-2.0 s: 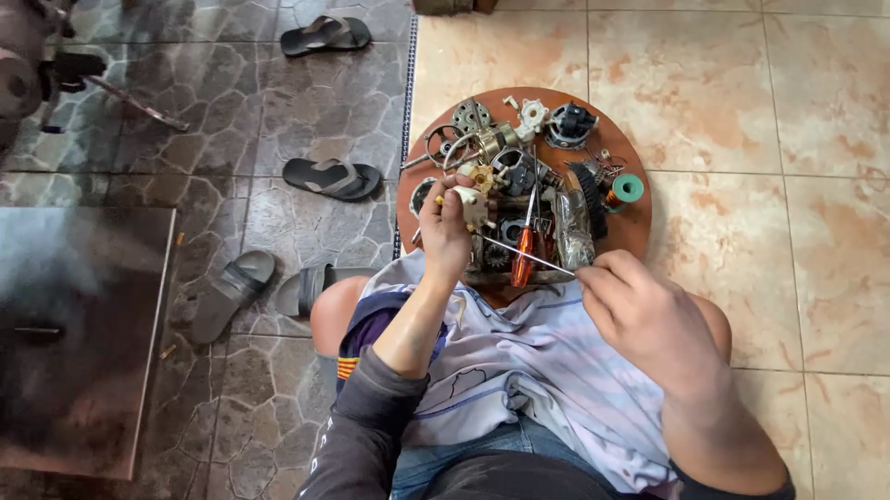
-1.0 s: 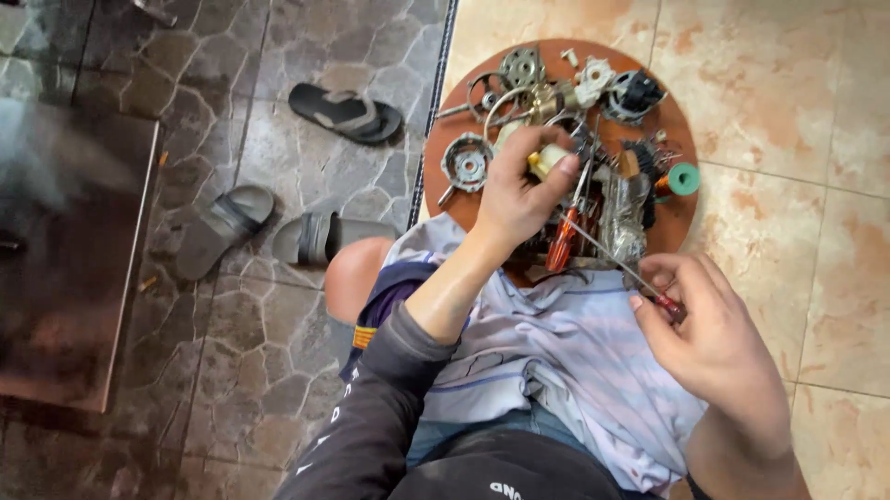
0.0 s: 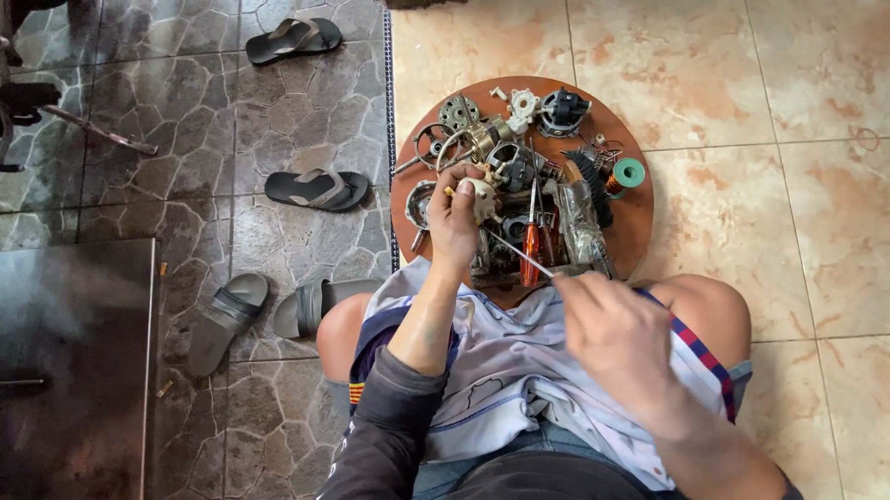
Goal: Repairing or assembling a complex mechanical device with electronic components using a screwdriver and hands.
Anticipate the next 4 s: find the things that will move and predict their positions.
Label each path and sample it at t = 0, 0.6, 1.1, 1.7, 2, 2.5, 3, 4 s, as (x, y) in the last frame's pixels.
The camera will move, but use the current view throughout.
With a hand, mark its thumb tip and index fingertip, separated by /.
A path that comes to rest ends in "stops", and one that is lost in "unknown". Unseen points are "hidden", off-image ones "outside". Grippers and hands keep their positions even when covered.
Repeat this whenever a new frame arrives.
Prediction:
long thin screwdriver with red handle: (547, 272) (559, 272) (554, 274) (560, 272) (559, 271) (553, 277) (557, 273) (527, 202)
cream plastic gearbox housing: (480, 200) (482, 200) (478, 196) (469, 193) (472, 195) (475, 196) (485, 200) (440, 185)
left hand: (460, 181)/(474, 175) (464, 183)/(478, 174) (464, 177)/(476, 175) (444, 174)/(462, 172) (453, 178)/(467, 176) (456, 181)/(471, 174) (482, 189)/(489, 181) (407, 168)/(428, 162)
right hand: (574, 293)/(559, 286) (584, 285)/(573, 278) (584, 301)/(576, 286) (599, 300)/(582, 289) (590, 290)/(579, 276) (570, 293)/(565, 282) (568, 285)/(570, 290) (466, 235)/(493, 226)

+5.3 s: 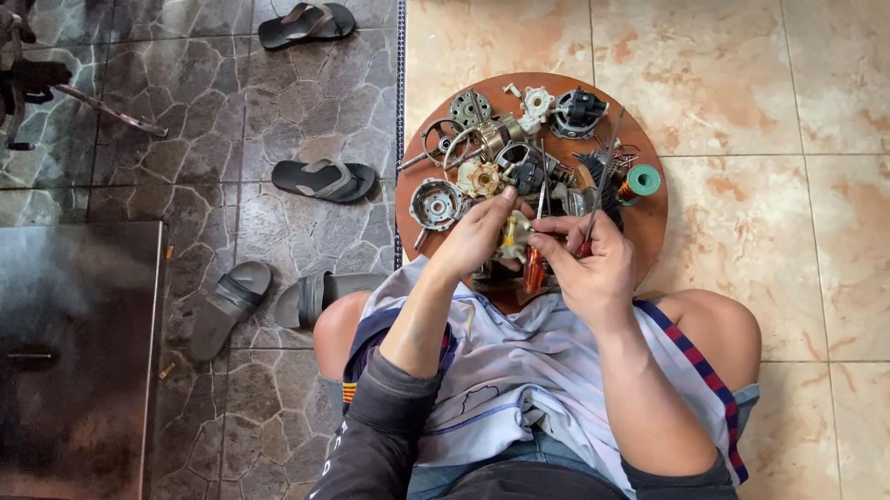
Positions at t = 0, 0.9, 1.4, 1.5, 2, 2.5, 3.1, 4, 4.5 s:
long thin screwdriver with red handle: (601, 190) (561, 214) (549, 224) (558, 220) (591, 197) (582, 206) (595, 202) (569, 219) (579, 244)
cream plastic gearbox housing: (513, 239) (529, 245) (540, 243) (540, 241) (544, 241) (545, 233) (550, 231) (499, 214) (501, 213)
left hand: (513, 188)/(532, 212) (533, 200)/(539, 210) (539, 200)/(558, 220) (542, 198)/(557, 214) (534, 202)/(552, 218) (533, 195)/(553, 211) (540, 201)/(559, 205) (480, 176)/(508, 191) (485, 177)/(510, 193)
right hand: (531, 232)/(571, 254) (537, 234)/(565, 258) (543, 236)/(569, 254) (546, 235)/(572, 252) (550, 232)/(573, 242) (556, 228)/(574, 242) (557, 230)/(579, 238) (605, 251)/(589, 226) (615, 258)/(590, 248)

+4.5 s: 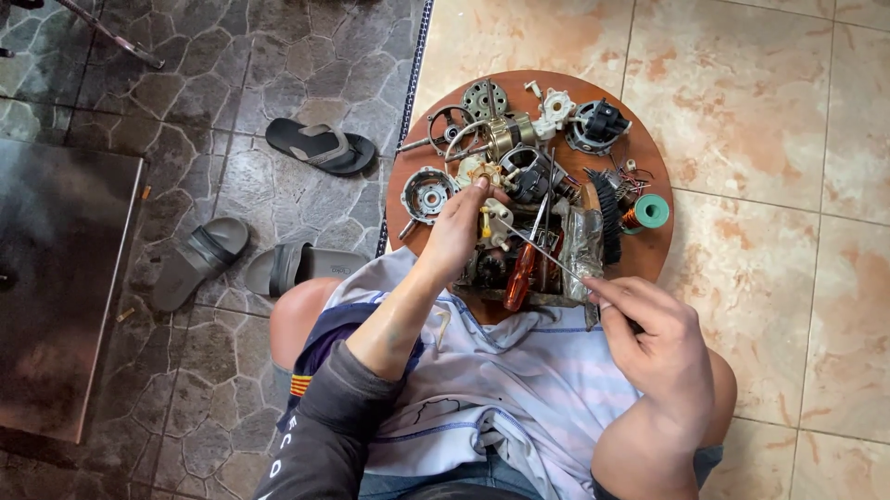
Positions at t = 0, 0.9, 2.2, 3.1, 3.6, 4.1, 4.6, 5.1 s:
long thin screwdriver with red handle: (572, 274) (568, 273) (565, 267) (562, 259) (548, 271) (549, 274) (554, 271) (545, 260)
cream plastic gearbox housing: (495, 222) (494, 216) (486, 205) stops
left hand: (485, 180)/(509, 201) (487, 183)/(500, 197) (474, 180)/(490, 184) (468, 173)/(487, 176) (458, 170)/(478, 171) (464, 180)/(486, 178) stops
right hand: (607, 297)/(583, 282) (607, 301)/(580, 283) (601, 299)/(602, 287) (591, 278)/(589, 273) (559, 310)/(569, 283) (571, 292)/(570, 275) (570, 281)/(557, 270) (555, 269)/(559, 279)

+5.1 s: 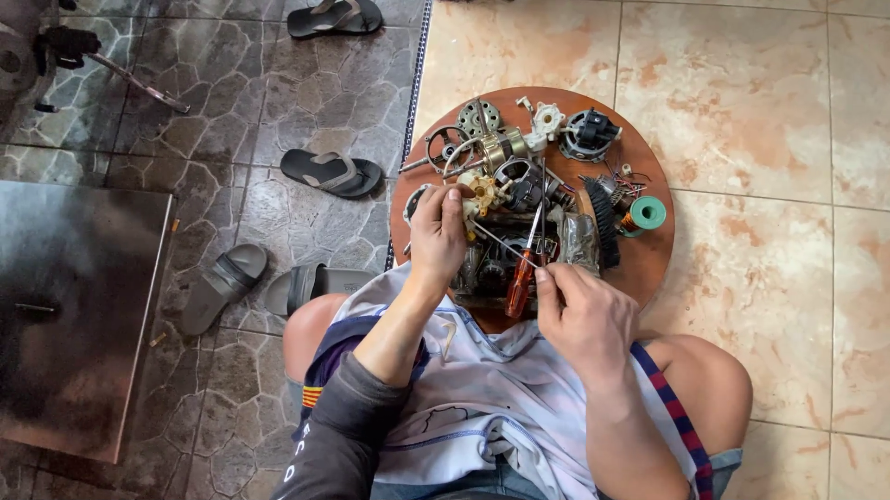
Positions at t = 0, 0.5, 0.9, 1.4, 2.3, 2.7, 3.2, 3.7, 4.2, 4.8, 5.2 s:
long thin screwdriver with red handle: (531, 264) (527, 277) (525, 277) (622, 233) (575, 215) (595, 210) (569, 213) (581, 211) (604, 209) (609, 205) (613, 203)
cream plastic gearbox housing: (467, 211) (472, 214) (471, 213) (491, 235) (535, 245) (512, 234) (515, 258) (524, 258) (509, 250) (487, 248) (487, 248)
left hand: (449, 188)/(470, 189) (463, 198)/(479, 200) (462, 202)/(477, 202) (464, 192)/(507, 202) (532, 278)/(536, 213) (522, 268)/(515, 212) (518, 282)/(525, 226) (523, 287)/(530, 226) (520, 286)/(518, 216) (508, 189)/(494, 221) (490, 189)/(490, 171)
right hand: (540, 271)/(546, 282) (538, 286)/(550, 325) (540, 284)/(550, 325) (617, 262)/(594, 269) (570, 256)/(562, 254) (573, 271)/(576, 227) (552, 254)/(548, 234) (528, 265)/(560, 227) (558, 258)/(580, 223) (594, 247)/(589, 221) (593, 243)/(592, 218)

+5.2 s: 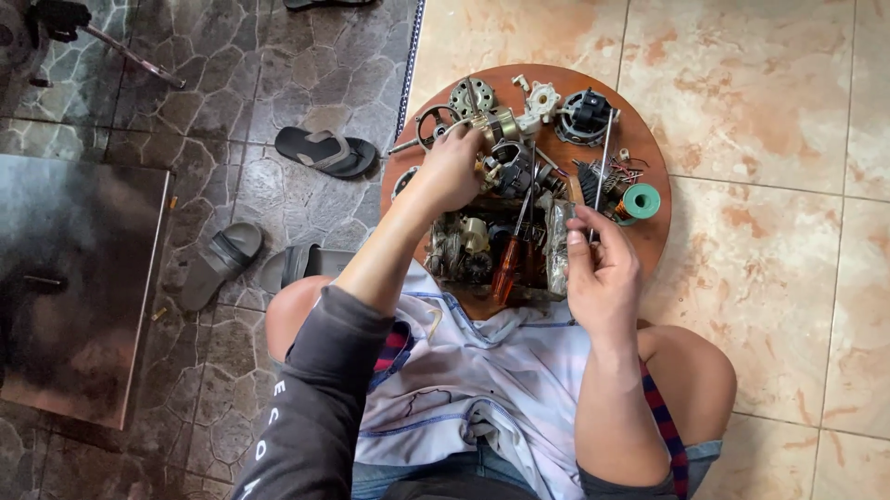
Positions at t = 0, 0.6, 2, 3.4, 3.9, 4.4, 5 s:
long thin screwdriver with red handle: (599, 193) (589, 197) (516, 254) (503, 260) (523, 271) (532, 253) (529, 266)
cream plastic gearbox housing: (483, 167) (474, 163) (445, 191) stops
left hand: (480, 174)/(481, 155) (472, 182)/(464, 138) (434, 158)/(453, 159) (441, 170)/(440, 169) (430, 169)/(433, 166) stops
right hand: (577, 234)/(578, 208) (570, 235)/(573, 210) (546, 287)/(521, 260) (521, 294)/(501, 261) (554, 312)/(544, 252) (556, 270)/(563, 263) (563, 292)/(556, 270)

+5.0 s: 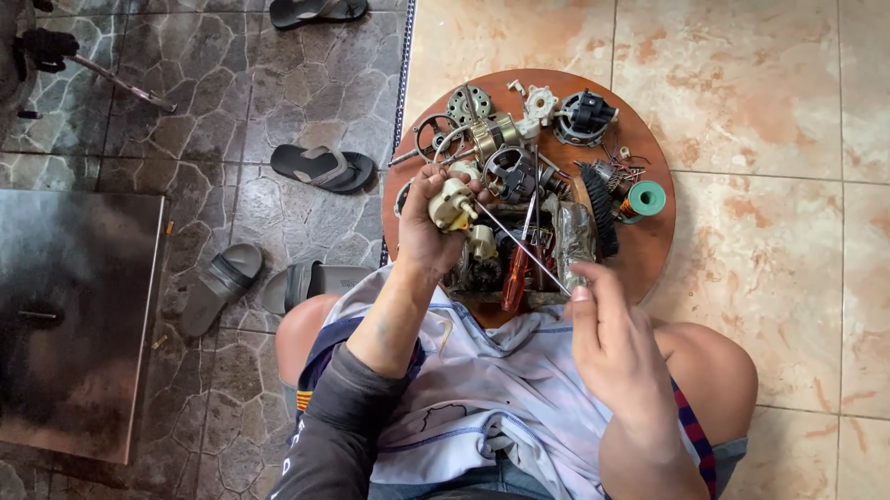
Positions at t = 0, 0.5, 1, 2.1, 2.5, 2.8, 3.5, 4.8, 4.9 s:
long thin screwdriver with red handle: (545, 269) (555, 270) (554, 252) (536, 280) (526, 269) (535, 282) (540, 264) stops
right hand: (582, 294)/(573, 272) (558, 289)/(564, 292) (605, 283)/(596, 268) (562, 303)/(532, 285) (536, 289)/(524, 269) (559, 301)/(534, 293) (565, 277)/(538, 264) stops

